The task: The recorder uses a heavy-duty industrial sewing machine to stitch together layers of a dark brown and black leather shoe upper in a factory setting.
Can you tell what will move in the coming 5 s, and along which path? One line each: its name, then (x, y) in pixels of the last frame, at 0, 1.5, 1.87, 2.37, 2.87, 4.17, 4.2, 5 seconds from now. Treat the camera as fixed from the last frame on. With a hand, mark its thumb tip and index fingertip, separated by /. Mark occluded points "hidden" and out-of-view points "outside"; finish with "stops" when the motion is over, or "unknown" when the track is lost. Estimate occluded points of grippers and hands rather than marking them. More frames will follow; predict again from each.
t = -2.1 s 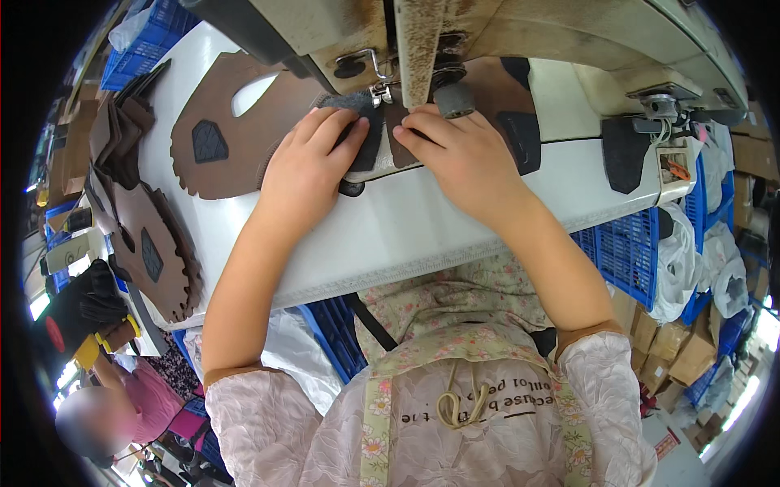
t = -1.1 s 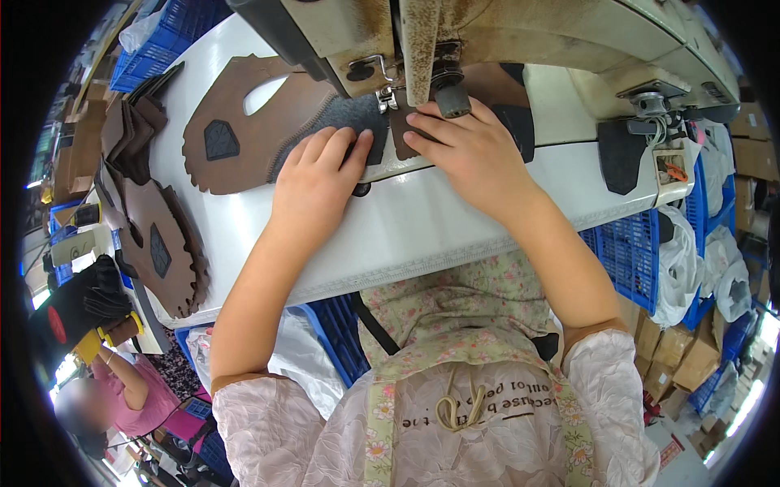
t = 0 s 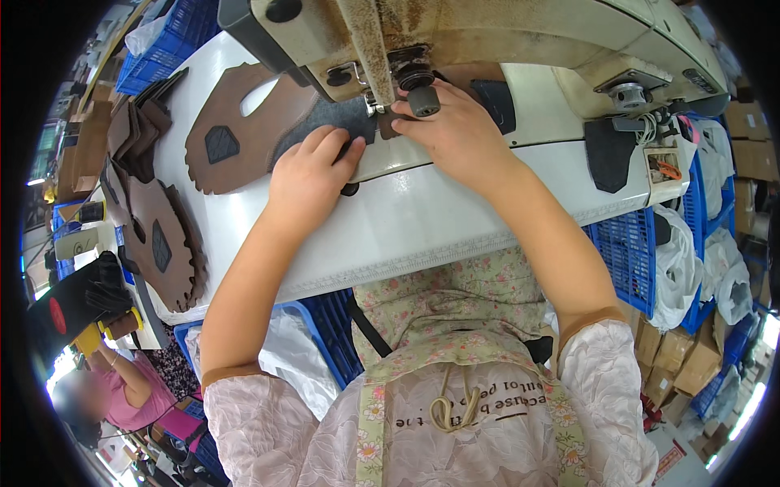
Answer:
brown and black leather shoe upper: (334, 119) (329, 104) (329, 103) (327, 104) (328, 103) (325, 98) stops
left hand: (349, 162)/(359, 146) (347, 128)/(359, 115) (346, 128)/(355, 113) (345, 125)/(357, 115) (350, 125)/(355, 116) (344, 125)/(355, 114) (342, 125)/(355, 113) (331, 128)/(349, 108)
right hand: (420, 132)/(398, 123) (409, 111)/(396, 108) (411, 109)/(397, 105) (412, 111)/(398, 104) (413, 111)/(397, 104) (410, 110)/(395, 102) (410, 110)/(395, 102) (704, 97)/(692, 94)

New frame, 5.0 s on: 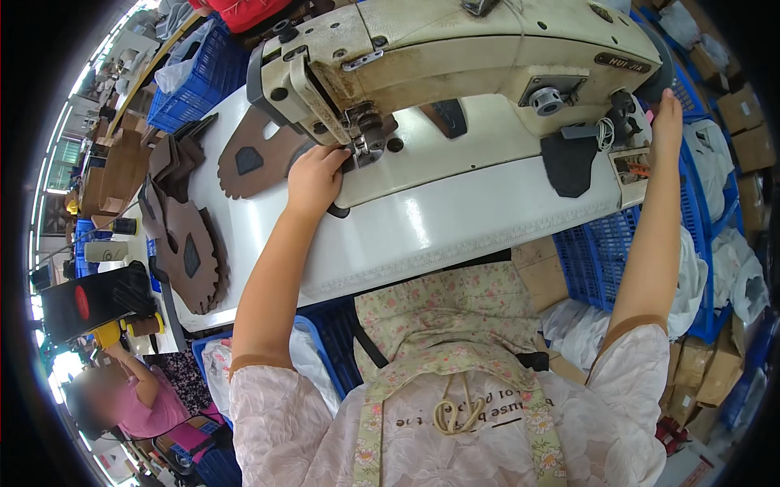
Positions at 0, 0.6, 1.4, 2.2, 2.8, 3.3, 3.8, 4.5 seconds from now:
brown and black leather shoe upper: (323, 144) (321, 149) (302, 169) (292, 170) (262, 177) (263, 177) (265, 175) (251, 189)
orange thread snips: (639, 172) (632, 169) (552, 173) (345, 190) (335, 180) (329, 172) (588, 167) (635, 169)
left hand: (333, 167)/(347, 151) (317, 169)/(332, 150) (346, 169)/(338, 162) (365, 170)/(348, 150) (308, 168)/(295, 153) (309, 169)/(297, 155) (300, 174)/(288, 158) (288, 178)/(280, 161)
right hand: (665, 87)/(657, 89) (632, 165)/(628, 159) (523, 186)/(521, 194) (342, 180)/(340, 156) (335, 154)/(321, 169) (329, 144)/(317, 156) (582, 175)/(578, 161) (632, 93)/(634, 84)

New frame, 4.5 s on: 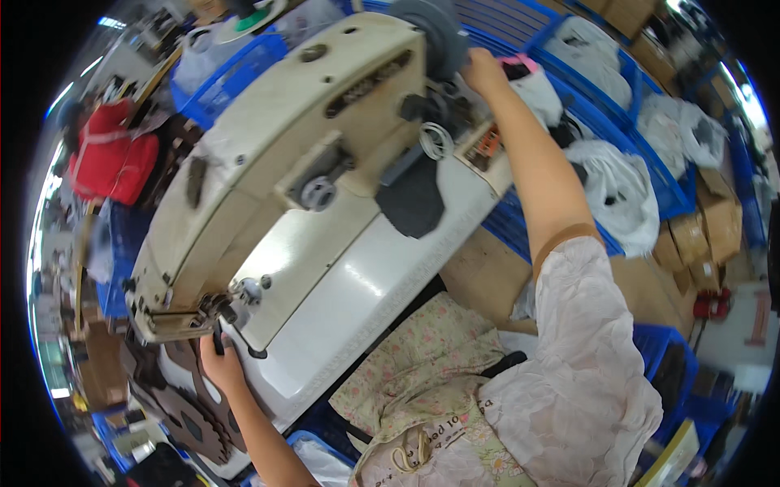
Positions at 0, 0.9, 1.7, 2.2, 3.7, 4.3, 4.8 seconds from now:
brown and black leather shoe upper: (201, 359) hidden (186, 382) (229, 410) (354, 384) (353, 387) (361, 375)
dark gray fabric panel: hidden hidden (362, 182) (217, 382) (365, 333) (363, 339) (379, 324)
right hand: (458, 63)/(457, 52) (452, 38)/(457, 26) (407, 254)/(388, 237) (215, 386)/(226, 378) (345, 323)/(360, 322) (339, 328)/(361, 328) (358, 316)/(373, 316)

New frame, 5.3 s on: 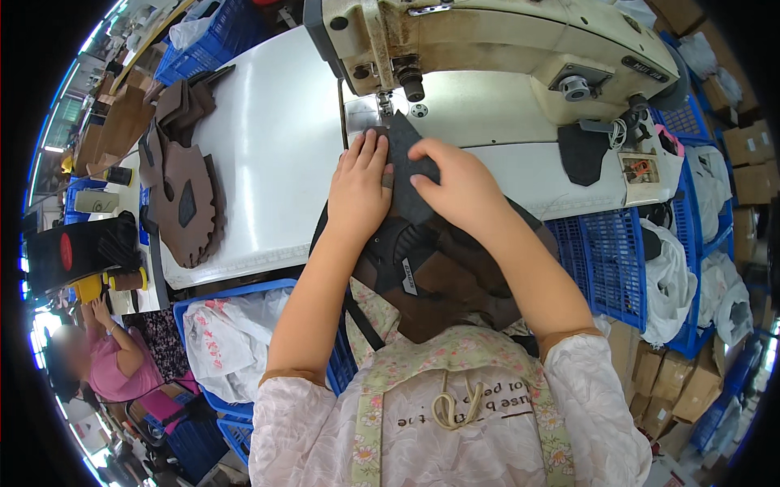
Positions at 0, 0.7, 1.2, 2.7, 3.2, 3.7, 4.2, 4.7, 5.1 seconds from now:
brown and black leather shoe upper: (420, 256) (408, 245) (407, 241) (404, 228) stops
dark gray fabric panel: (412, 164) (421, 160) (415, 155) hidden (413, 137) stops
right hand: (409, 181)/(413, 168) (418, 195)/(415, 164) (419, 189)/(410, 159) unknown

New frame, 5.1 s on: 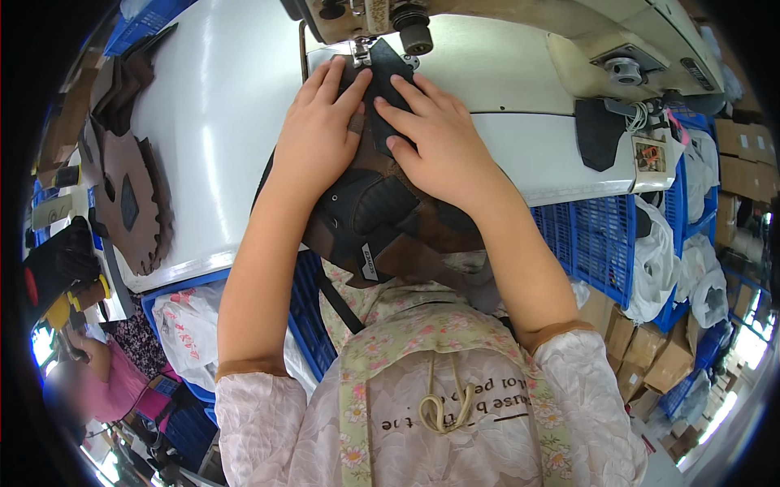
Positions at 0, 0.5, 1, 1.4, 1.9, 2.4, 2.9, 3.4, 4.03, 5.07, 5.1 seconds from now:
brown and black leather shoe upper: (384, 209) (385, 208) (386, 209) (386, 208) (386, 206) (388, 197) (388, 188) (386, 182) (385, 169) (388, 139) (388, 137)
dark gray fabric panel: (396, 93) (397, 92) (397, 92) (399, 90) (399, 89) (403, 81) (402, 80) (401, 74) (400, 67) (404, 53) (405, 53)
right hand: (394, 138)/(383, 103) (393, 140)/(381, 104) (391, 142)/(385, 123) (384, 160)/(388, 129) (384, 155)/(390, 119) (394, 156)/(394, 125) (397, 153)/(395, 122) (396, 147)/(391, 116) (394, 125)/(388, 98) (390, 92)/(389, 69) (391, 91)/(389, 69)

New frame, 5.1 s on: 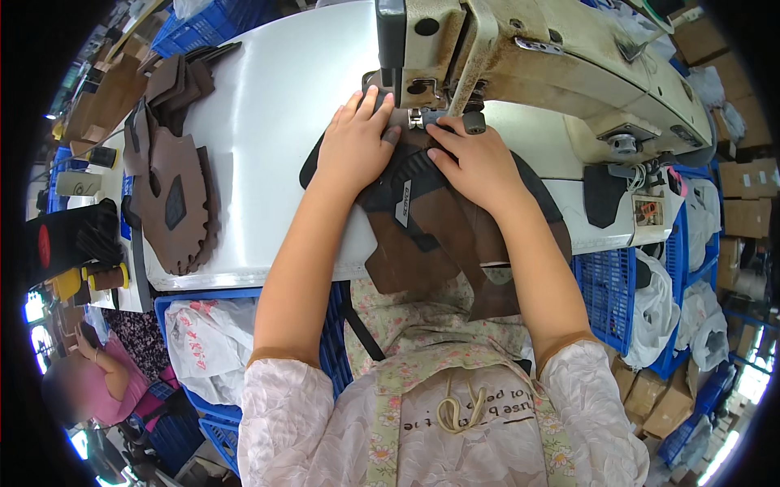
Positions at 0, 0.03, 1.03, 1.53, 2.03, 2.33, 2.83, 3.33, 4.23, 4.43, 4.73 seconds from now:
brown and black leather shoe upper: (427, 192) (427, 191) (425, 184) (374, 183) (363, 187) (361, 182) (360, 185) (358, 182) stops
dark gray fabric panel: (448, 119) (448, 119) (455, 116) (464, 111) (463, 113) (463, 107) (460, 110) (459, 111) (462, 114) stops
left hand: (394, 128)/(385, 107) (394, 127)/(385, 108) (358, 166)/(343, 160) (317, 115)/(320, 92) (441, 181)/(422, 139) (439, 202)/(424, 135) (427, 186)/(434, 155) (434, 190)/(430, 187) (441, 194)/(437, 187) (442, 193)/(438, 185) (443, 186)/(440, 181)
right hand: (434, 153)/(434, 131) (434, 152)/(434, 131) (451, 140)/(450, 117) (427, 166)/(428, 137) (434, 158)/(428, 135) (449, 145)/(425, 135) (446, 150)/(427, 134) (450, 151)/(427, 134) (453, 152)/(433, 137) (454, 151)/(433, 135) (453, 148)/(433, 130)

